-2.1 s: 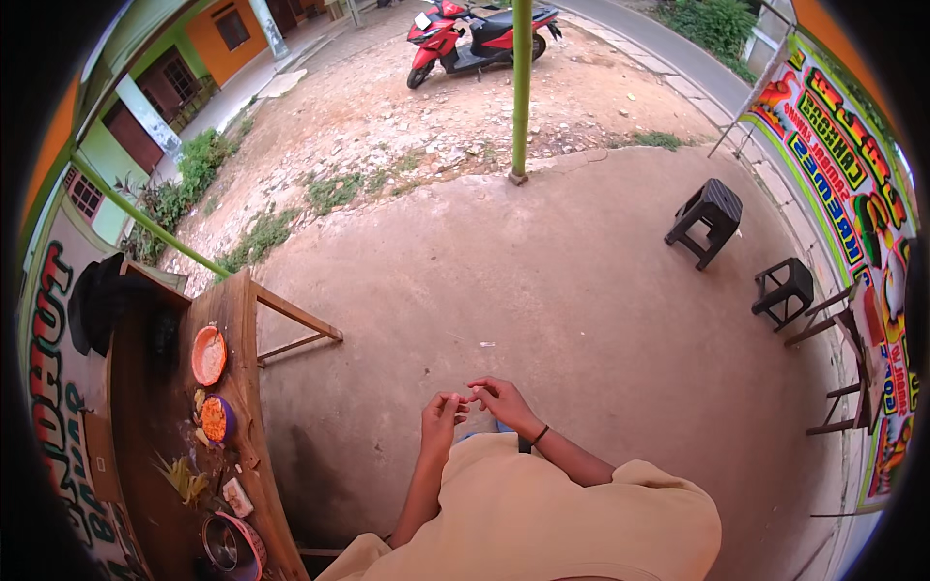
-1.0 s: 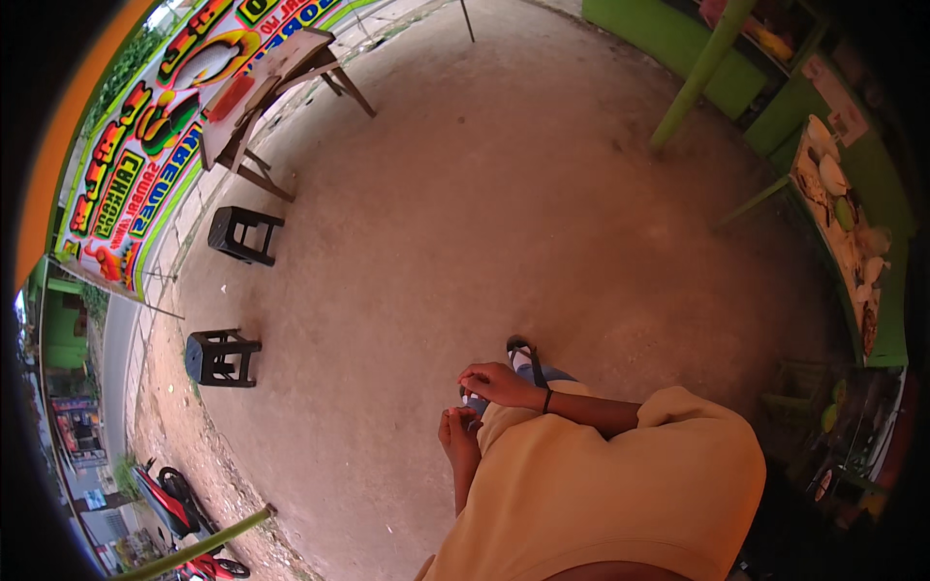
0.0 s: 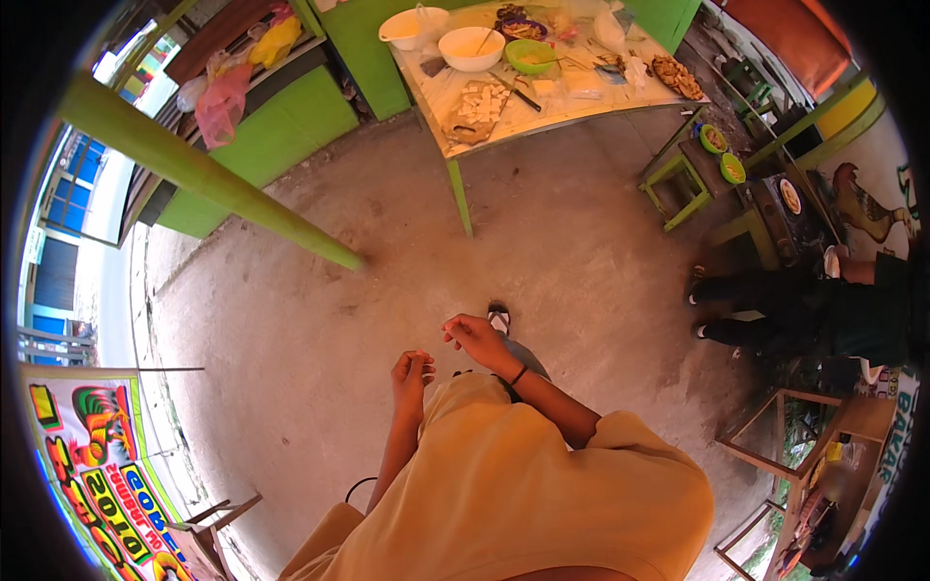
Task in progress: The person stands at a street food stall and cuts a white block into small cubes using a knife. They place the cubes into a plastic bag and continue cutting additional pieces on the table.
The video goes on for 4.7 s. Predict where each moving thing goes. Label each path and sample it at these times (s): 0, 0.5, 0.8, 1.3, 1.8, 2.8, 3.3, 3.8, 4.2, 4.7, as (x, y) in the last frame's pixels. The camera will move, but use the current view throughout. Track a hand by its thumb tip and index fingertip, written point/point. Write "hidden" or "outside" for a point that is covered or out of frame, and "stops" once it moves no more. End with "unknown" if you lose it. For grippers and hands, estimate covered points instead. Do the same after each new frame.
left hand: (420, 352)/(426, 360) (445, 190)/(446, 196) (461, 180)/(462, 188) (456, 191)/(453, 202) (452, 190)/(451, 200) (464, 185)/(466, 192) (462, 187)/(464, 193) (462, 186)/(467, 192) stops
right hand: (451, 326)/(445, 332) (506, 162)/(500, 170) (525, 129)/(521, 138) (571, 132)/(571, 137) (583, 126)/(584, 136) (580, 130)/(583, 136) (576, 82)/(577, 75) (576, 78)/(578, 81) (571, 79)/(573, 76) (577, 108)/(590, 93)

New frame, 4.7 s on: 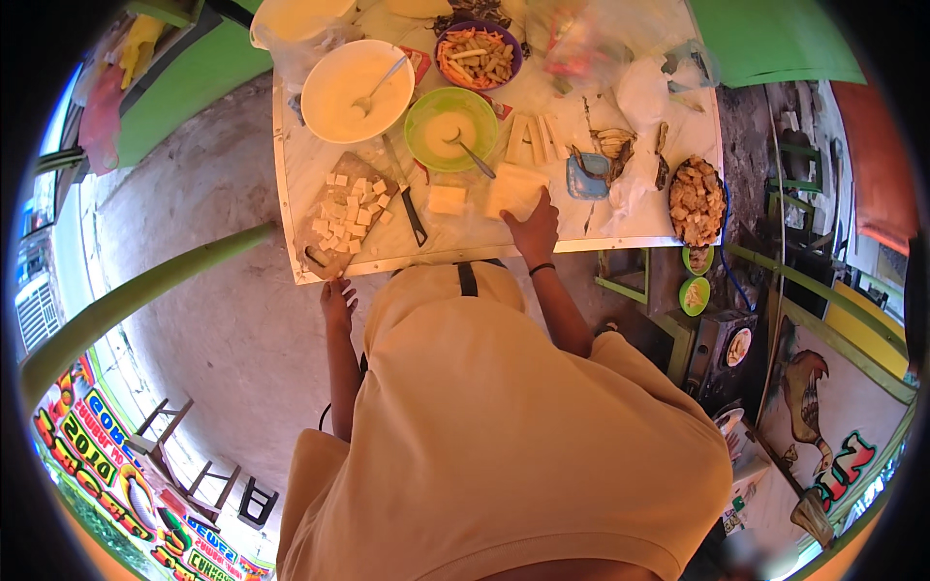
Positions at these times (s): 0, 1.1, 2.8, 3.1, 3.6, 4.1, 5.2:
round labelled pack of wrappers: (417, 7) (417, 7) (421, 4) (415, 6) outside outside outside
left hand: (331, 278)/(341, 280) (320, 271)/(324, 287) (410, 7)/(375, 1) (393, 14)/(369, 11) outside outside outside
right hand: (505, 215)/(544, 190) (543, 211)/(537, 206) (523, 237)/(517, 231) (524, 236)/(518, 228) (525, 233)/(518, 223) (519, 239)/(512, 227) (517, 231)/(512, 219)

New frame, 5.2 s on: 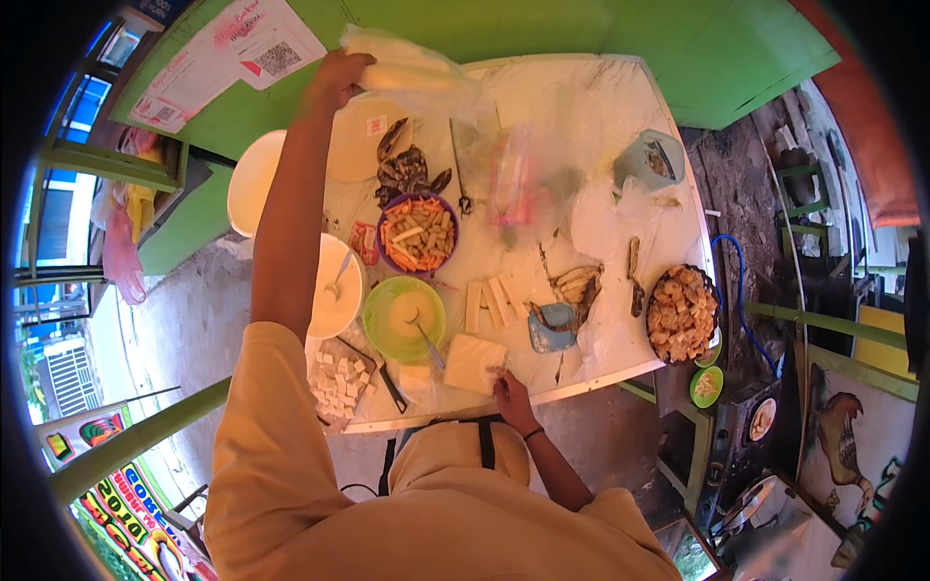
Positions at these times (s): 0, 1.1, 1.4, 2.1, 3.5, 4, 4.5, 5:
clear plastic bag with pale wrappers: (414, 76) (313, 449) (332, 433) (312, 438) (316, 467) (312, 480) (310, 472) (322, 438)
left hand: (373, 58)/(370, 54) (275, 450)/(282, 434) (268, 449)/(268, 426) (238, 449)/(229, 441) (234, 477)/(233, 481) (228, 492)/(235, 505) (222, 484)/(233, 486) (275, 477)/(276, 478)
right hand: (495, 383)/(489, 372) (353, 459)/(327, 453) (368, 445)/(356, 431) (371, 442)/(358, 424) (395, 432)/(376, 412) (370, 433)/(366, 417) (363, 413)/(360, 409) (361, 413)/(358, 395)

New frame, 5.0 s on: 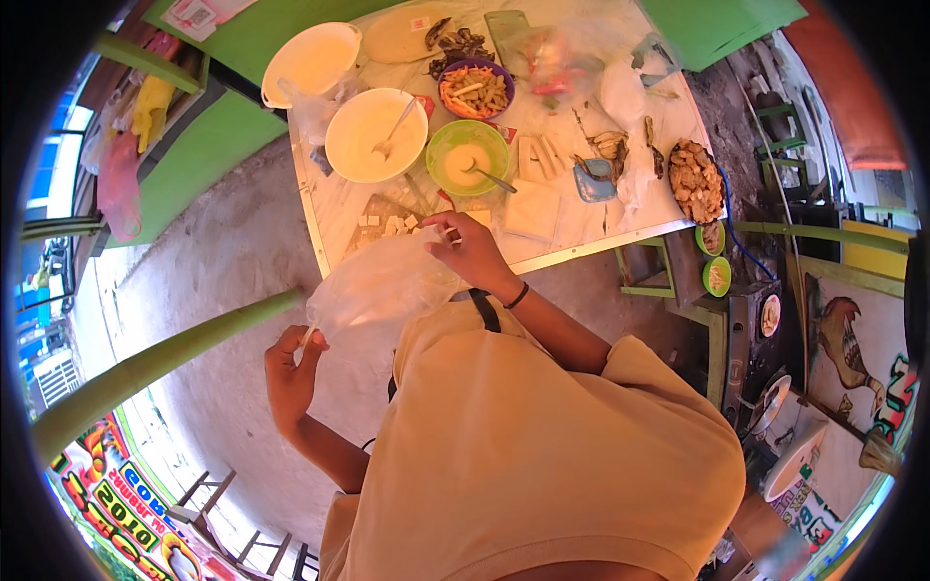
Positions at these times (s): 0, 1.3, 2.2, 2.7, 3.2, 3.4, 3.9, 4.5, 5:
clear plastic bag with pale wrappers: (381, 280) (383, 263) (405, 239) (411, 236) (420, 235) (420, 234) (419, 238) (412, 242) (409, 240)
left hand: (319, 335)/(318, 342) (296, 269)/(296, 275) (359, 249)/(354, 260) (369, 238)/(366, 255) (372, 230)/(369, 244) (373, 229)/(371, 245) (370, 239)/(368, 253) (365, 256)/(365, 268) (366, 257)/(363, 268)
right hand: (430, 243)/(428, 222) (559, 192)/(562, 184) (619, 99)/(626, 92) (638, 67)/(659, 60) (635, 79)/(655, 60) (636, 72)/(650, 57) (629, 61)/(641, 45) (595, 40)/(594, 29) (614, 89)/(616, 75)

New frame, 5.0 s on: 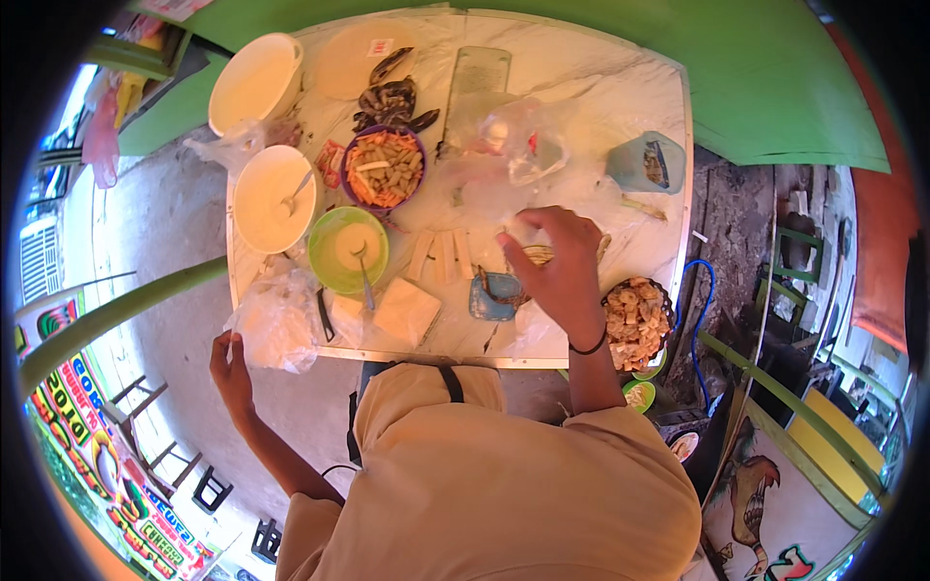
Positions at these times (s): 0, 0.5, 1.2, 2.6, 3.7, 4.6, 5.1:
clear plastic bag with pale wrappers: (278, 320) (272, 325) (238, 388) (238, 372) (195, 370) (167, 376) (165, 363)
small white block: (347, 317) (347, 317) (347, 317) (347, 317) (345, 307) (361, 301) (359, 305)
left hand: (234, 335)/(235, 337) (229, 342)/(232, 342) (209, 372)/(207, 349) (173, 409)/(167, 392) (112, 419)/(100, 397) (104, 417)/(91, 396) (105, 407)/(94, 385)
right hand: (508, 243)/(524, 220) (483, 253)/(514, 200) (261, 377)/(252, 366) (284, 334)/(281, 324) (356, 310)/(351, 295) (369, 314)/(372, 288) (366, 319)/(368, 294)

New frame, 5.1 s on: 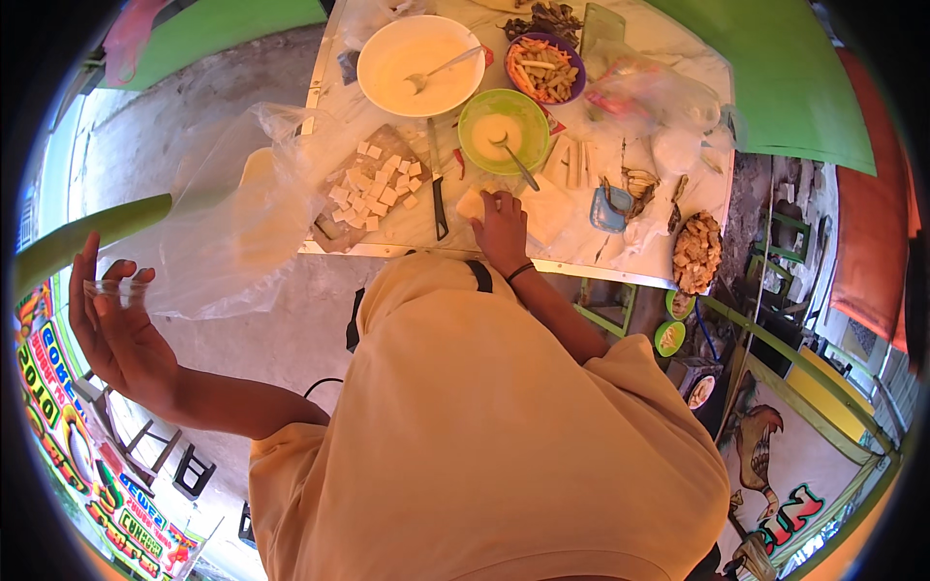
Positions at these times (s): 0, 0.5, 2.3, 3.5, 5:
clear plastic bag with pale wrappers: (240, 218) (255, 223) (310, 208) (318, 67) (284, 133)
left hand: (93, 301)/(79, 256) (92, 306)/(78, 262) (126, 253)/(100, 202) (328, 109)/(320, 100) (210, 163)/(166, 154)
right hand: (474, 222)/(484, 194) (471, 225)/(479, 200) (473, 226)/(468, 205) (463, 213)/(461, 195) (368, 138)/(340, 102)

